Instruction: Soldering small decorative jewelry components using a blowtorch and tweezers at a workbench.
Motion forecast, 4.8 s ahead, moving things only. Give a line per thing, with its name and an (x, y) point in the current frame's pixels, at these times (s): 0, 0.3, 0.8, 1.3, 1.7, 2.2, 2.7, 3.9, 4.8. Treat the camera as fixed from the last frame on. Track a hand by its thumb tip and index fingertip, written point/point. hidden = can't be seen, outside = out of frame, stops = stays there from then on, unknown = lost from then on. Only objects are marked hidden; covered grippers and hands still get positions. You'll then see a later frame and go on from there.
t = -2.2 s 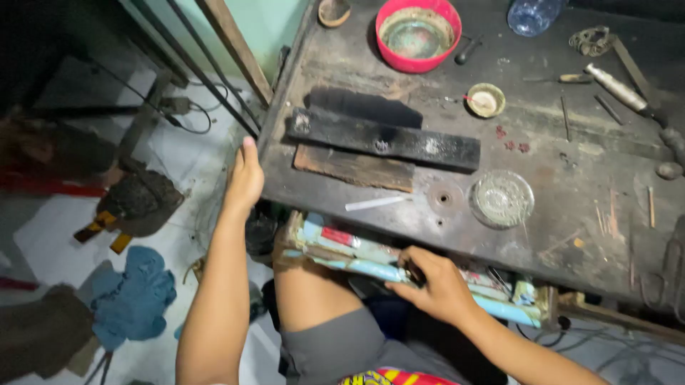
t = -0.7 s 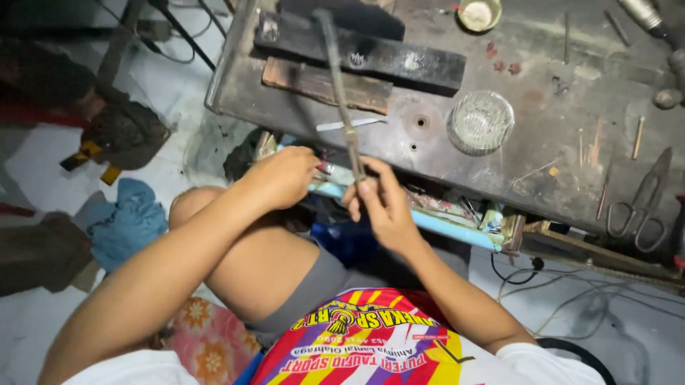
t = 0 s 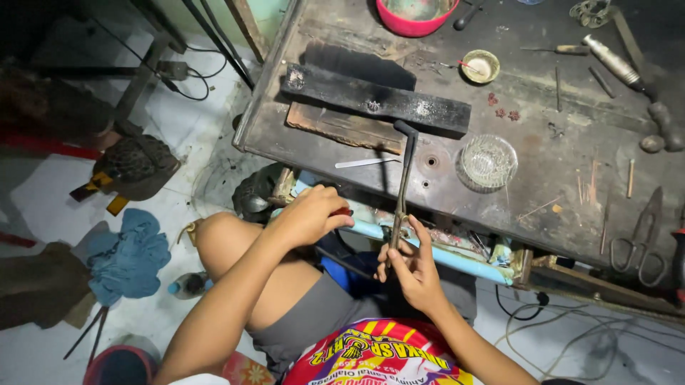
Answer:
metal blowtorch with bent nozzle: (401, 203) (397, 208) (385, 208) (374, 188) (334, 174) (344, 176) stops
red lighter: (342, 212) (345, 178) (375, 158) (336, 199) hidden hidden hidden hidden hidden
steel tweezers: (366, 161) (366, 161) (366, 161) (366, 161) (366, 161) (372, 173) (437, 158) (405, 118) (406, 122)
left hand: (351, 222)/(348, 211) (339, 180)/(353, 175) (371, 135)/(387, 158) (343, 197)/(335, 183) (329, 203)/(326, 189) (342, 205)/(339, 193) (340, 205)/(337, 196) (339, 208)/(337, 200) (336, 207)/(333, 199)
right hand: (395, 253)/(411, 217) (385, 260)/(404, 222) (372, 264)/(391, 224) (360, 242)/(379, 199) (349, 230)/(357, 181) (358, 190)/(360, 171) (423, 177)/(427, 173) (415, 130)/(417, 128) (414, 130)/(415, 127)

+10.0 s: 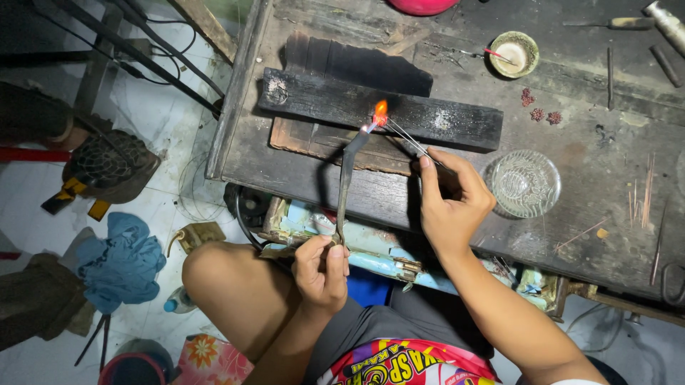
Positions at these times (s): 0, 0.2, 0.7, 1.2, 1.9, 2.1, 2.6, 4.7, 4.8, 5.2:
metal blowtorch with bent nozzle: (341, 214) (341, 214) (341, 211) (342, 210) (345, 208) (343, 209) (305, 228) hidden hidden hidden
steel tweezers: (413, 141) (413, 141) (414, 141) (414, 141) (433, 149) (437, 151) (441, 163) (422, 159) (428, 163) (432, 161)
left hand: (334, 247)/(332, 237) (334, 247)/(332, 237) (336, 247)/(331, 238) (337, 244)/(332, 235) (338, 242)/(335, 231) (337, 242)/(336, 233) (299, 261)/(292, 247) unknown
right hand: (426, 155)/(428, 155) (426, 155)/(429, 155) (429, 157)/(432, 153) (429, 157)/(432, 153) (439, 160)/(445, 158) (443, 163)/(449, 158) (450, 173)/(451, 168) (432, 172)/(435, 167) (434, 173)/(437, 167) (439, 175)/(442, 168)

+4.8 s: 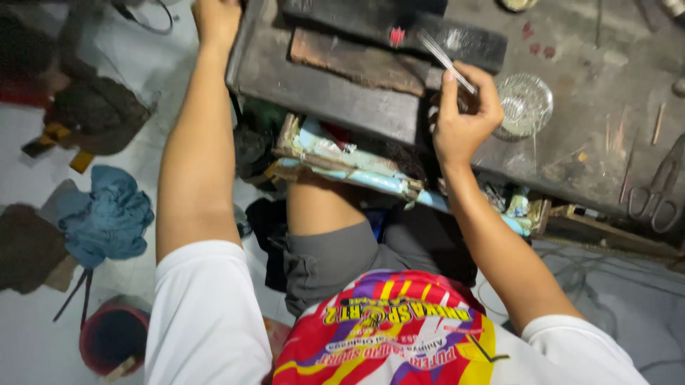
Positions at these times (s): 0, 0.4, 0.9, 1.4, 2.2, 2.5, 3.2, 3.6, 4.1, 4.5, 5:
steel tweezers: (446, 62) (450, 60) (456, 68) (453, 70) (452, 77) (414, 8) outside outside (387, 0) (381, 0) (381, 3)
light blue drawer: (401, 179) (401, 179) (401, 179) (414, 194) (402, 222) stops
right hand: (452, 72)/(455, 67) (456, 74)/(459, 67) (460, 81)/(466, 75) (454, 83)/(463, 90) (454, 107)/(461, 123) (410, 126)/(414, 119) (404, 136)/(405, 133) stops

